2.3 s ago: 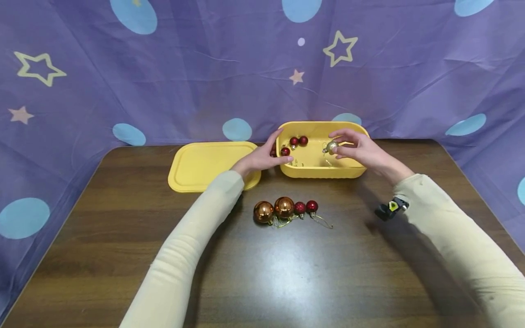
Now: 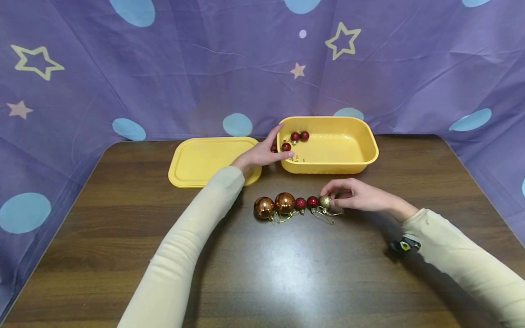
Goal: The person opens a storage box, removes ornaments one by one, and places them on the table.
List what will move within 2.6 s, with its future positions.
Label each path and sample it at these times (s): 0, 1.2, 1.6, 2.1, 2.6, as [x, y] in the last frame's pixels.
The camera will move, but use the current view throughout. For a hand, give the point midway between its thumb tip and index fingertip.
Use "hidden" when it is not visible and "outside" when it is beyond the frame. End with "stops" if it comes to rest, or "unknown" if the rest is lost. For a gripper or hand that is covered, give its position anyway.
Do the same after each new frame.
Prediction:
textured gold ornament: [325, 201] [338, 209] stops
right hand: [320, 201] [320, 199] [330, 194] [325, 168] [304, 153]

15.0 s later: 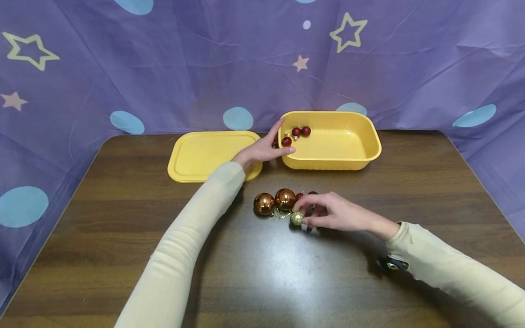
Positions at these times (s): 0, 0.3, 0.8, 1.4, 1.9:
right hand: [293, 217] [292, 221] [290, 219] [306, 185] [312, 146]

